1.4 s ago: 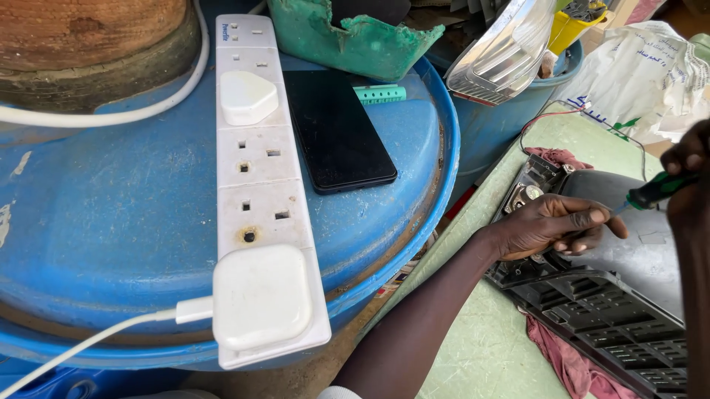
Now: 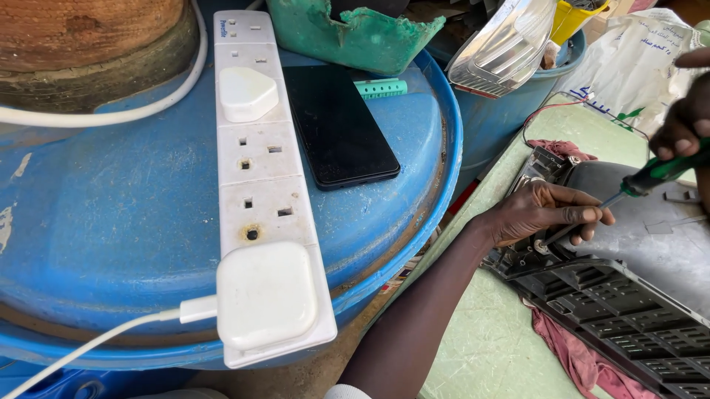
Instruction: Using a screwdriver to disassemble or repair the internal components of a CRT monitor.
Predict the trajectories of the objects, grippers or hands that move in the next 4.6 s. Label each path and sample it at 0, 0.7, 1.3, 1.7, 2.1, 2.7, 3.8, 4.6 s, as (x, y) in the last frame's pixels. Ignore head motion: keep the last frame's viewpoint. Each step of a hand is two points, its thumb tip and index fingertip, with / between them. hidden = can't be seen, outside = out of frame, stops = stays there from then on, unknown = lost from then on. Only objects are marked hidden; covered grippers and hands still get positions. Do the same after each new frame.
left hand: (591, 219)/(610, 220) (511, 191)/(505, 198) (514, 197)/(503, 206) (506, 200)/(501, 211) (504, 197)/(499, 209) (504, 194)/(498, 202) stops
right hand: outside/(700, 130) outside outside/(704, 93) outside/(699, 87) outside outside/(708, 94) outside outside/(707, 108)

